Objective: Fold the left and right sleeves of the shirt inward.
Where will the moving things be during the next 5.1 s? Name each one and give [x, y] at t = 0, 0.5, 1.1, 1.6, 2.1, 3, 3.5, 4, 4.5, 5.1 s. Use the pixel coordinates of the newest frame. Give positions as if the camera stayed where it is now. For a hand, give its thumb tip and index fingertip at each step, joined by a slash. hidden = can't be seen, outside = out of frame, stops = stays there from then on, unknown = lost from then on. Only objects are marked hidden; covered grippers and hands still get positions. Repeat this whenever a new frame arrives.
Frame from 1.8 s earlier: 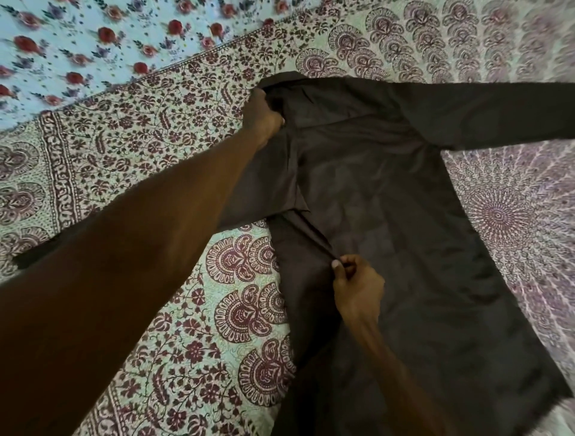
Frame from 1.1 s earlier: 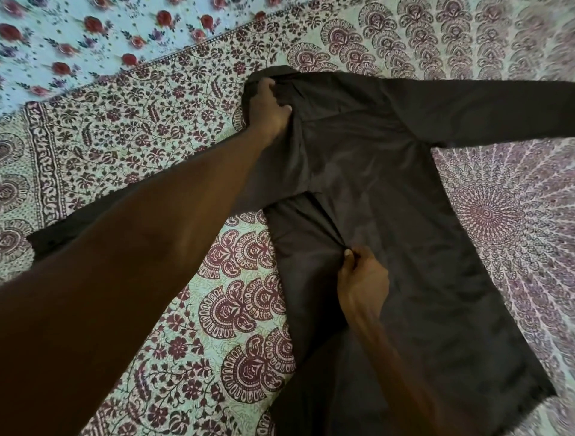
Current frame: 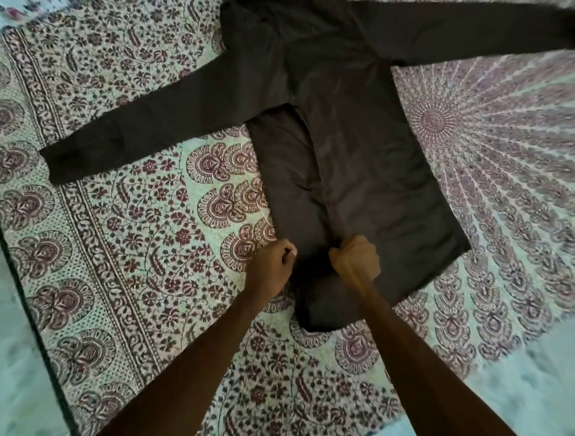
dark brown long-sleeved shirt: [337, 153] [340, 167] [345, 152] [307, 135] [287, 151] [343, 141] [345, 149] [349, 160] [341, 150] [333, 137]
left hand: [291, 252]/[294, 252] [298, 280]/[302, 278] [123, 147]/[116, 127] [113, 155]/[105, 162] [150, 122]/[180, 143] [279, 108]/[276, 112] [296, 178]/[298, 180] [280, 170]/[264, 174] [256, 58]/[236, 43] [254, 12]/outside
right hand: [334, 249]/[345, 246] [366, 292]/[369, 279] [179, 161]/[182, 167] [134, 142]/[139, 162] [192, 159]/[198, 143] [325, 206]/[321, 209] [326, 257]/[320, 257] [336, 215]/[346, 233] [326, 92]/[327, 107] [336, 71]/[340, 94]

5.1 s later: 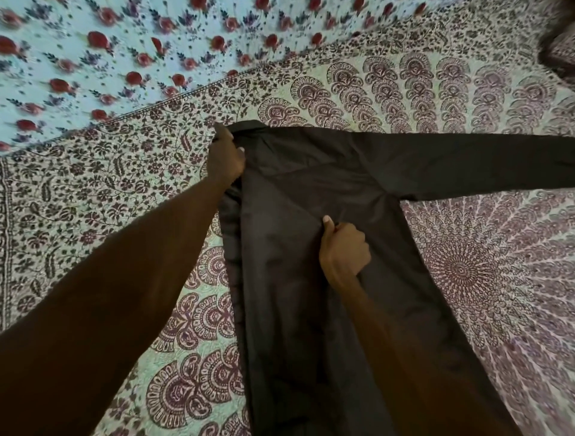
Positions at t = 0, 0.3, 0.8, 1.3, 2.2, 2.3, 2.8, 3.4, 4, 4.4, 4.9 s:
dark brown long-sleeved shirt: [331, 283] [331, 288] [333, 291] [333, 289] [339, 295] [341, 294] [341, 296] [341, 301] [342, 290] [340, 307] [340, 327]
left hand: [242, 150]/[225, 138] [223, 161]/[231, 153] [228, 158]/[231, 158] [215, 171]/[206, 158] [240, 208]/[233, 209] [245, 229]/[237, 218] [237, 228]/[229, 233] [225, 190]/[208, 173] [231, 193]/[207, 177] [254, 288]/[246, 311] [261, 366]/[265, 382]
right hand: [331, 214]/[338, 233] [332, 214]/[336, 222] [306, 222]/[303, 225] [309, 224]/[310, 221] [289, 256]/[305, 249] [297, 246]/[306, 246] [282, 275]/[300, 273] [282, 288]/[302, 279] [281, 281]/[294, 278] [295, 319]/[298, 313] [306, 349]/[308, 354]

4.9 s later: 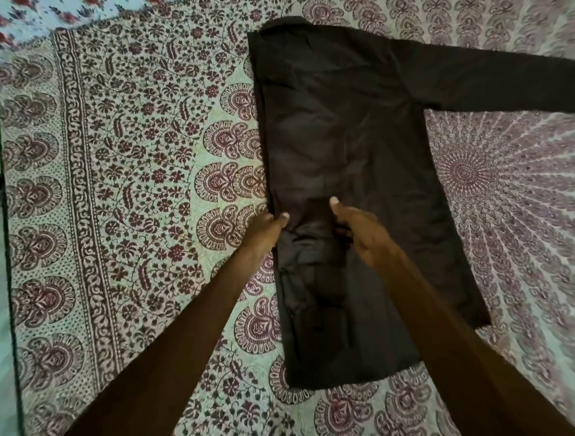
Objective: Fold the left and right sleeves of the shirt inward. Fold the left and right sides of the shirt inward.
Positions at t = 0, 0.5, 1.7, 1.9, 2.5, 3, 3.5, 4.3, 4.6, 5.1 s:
dark brown long-sleeved shirt: [355, 196] [357, 198] [356, 199] [351, 200] [358, 184] [373, 167] [338, 173] [320, 181] [325, 175] [322, 177]
left hand: [289, 212]/[290, 226] [294, 283]/[283, 296] [305, 345]/[303, 266] [338, 253]/[338, 244] [408, 66]/[411, 39] [412, 29]/[408, 25] [344, 28]/[334, 23] [300, 52]/[293, 42] [313, 72]/[316, 65] [335, 172]/[316, 154]
right hand: [326, 201]/[326, 212] [341, 276]/[346, 299] [332, 311]/[343, 251] [372, 249]/[378, 226] [440, 138]/[446, 142] [429, 129]/[431, 122] [348, 138]/[352, 109] [311, 148]/[317, 128] [325, 154]/[321, 138] [363, 243]/[373, 239]

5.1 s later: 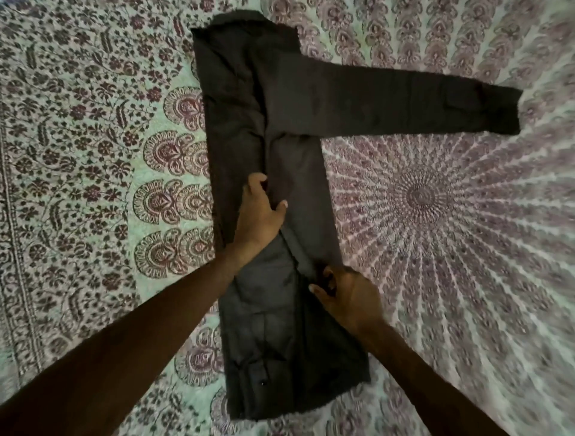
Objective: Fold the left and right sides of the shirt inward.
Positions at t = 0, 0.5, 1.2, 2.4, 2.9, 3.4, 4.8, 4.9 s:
dark brown long-sleeved shirt: [274, 205] [276, 211] [275, 220] [280, 209] [280, 216] [293, 214] [278, 220] [276, 219]
left hand: [287, 202]/[267, 181] [309, 267]/[302, 269] [285, 299]/[270, 307] [264, 145]/[261, 126] [258, 147]/[258, 123] [315, 201]/[311, 201] [246, 167]/[246, 140] [261, 173]/[266, 151]
right hand: [311, 283]/[324, 275] [303, 351]/[323, 343] [276, 390]/[293, 374] [331, 173]/[337, 182] [380, 186]/[393, 178] [348, 270]/[345, 269] [321, 344]/[356, 315] [322, 314]/[352, 288]

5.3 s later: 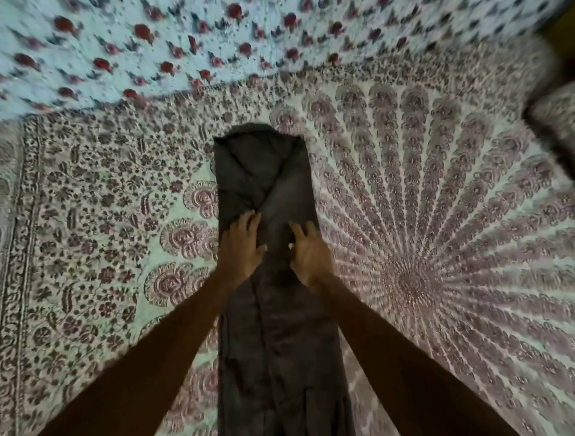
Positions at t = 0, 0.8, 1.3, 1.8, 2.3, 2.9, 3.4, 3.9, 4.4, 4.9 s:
dark brown long-sleeved shirt: [277, 288] [269, 252] [267, 245] [266, 238] [265, 238] [266, 239] [265, 240] [266, 236] [266, 250] [270, 267]
left hand: [264, 245]/[257, 215] [242, 182]/[245, 169] [220, 149]/[228, 133] [205, 135]/[205, 121] [241, 169]/[225, 151] [206, 176]/[201, 173] [196, 160]/[198, 165] [205, 150]/[196, 153] [245, 258]/[236, 236] [257, 411]/[251, 377]
right hand: [291, 252]/[292, 222] [295, 164]/[284, 135] [278, 131]/[275, 131] [281, 131]/[283, 127] [260, 161]/[273, 147] [245, 179]/[252, 161] [243, 176]/[250, 158] [245, 178]/[252, 159] [277, 256]/[286, 232] [307, 413]/[318, 374]

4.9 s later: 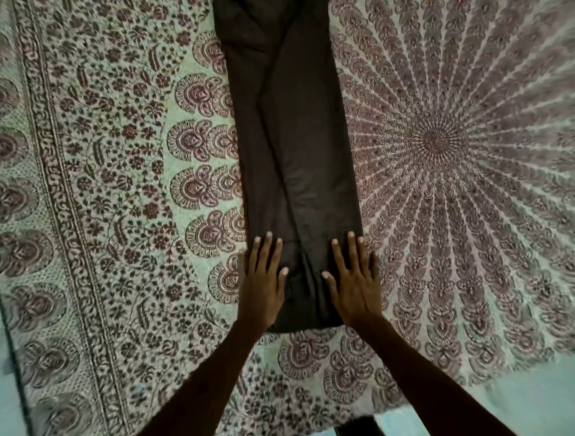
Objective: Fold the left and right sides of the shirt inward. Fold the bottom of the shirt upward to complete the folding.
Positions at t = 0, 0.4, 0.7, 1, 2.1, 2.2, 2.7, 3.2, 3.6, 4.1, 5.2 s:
dark brown long-sleeved shirt: [295, 139] [295, 155] [297, 166] [298, 171] [292, 132] [290, 129] [289, 131] [289, 129] [290, 137] [297, 149] [297, 160]
left hand: [283, 267]/[277, 242] [271, 283]/[279, 261] [296, 208]/[293, 179] [288, 160]/[281, 131] [287, 103]/[273, 79] [285, 104]/[271, 80] [260, 86]/[253, 73] [291, 156]/[287, 125] [269, 232]/[288, 207] [255, 287]/[272, 266] [253, 303]/[274, 297]
right hand: [328, 270]/[339, 242] [336, 284]/[335, 253] [321, 237]/[327, 206] [311, 178]/[318, 148] [278, 28]/[283, 4] [276, 24]/outside [281, 27]/[296, 7] [305, 147]/[317, 119] [349, 229]/[343, 197] [369, 272]/[350, 258] [363, 292]/[354, 287]

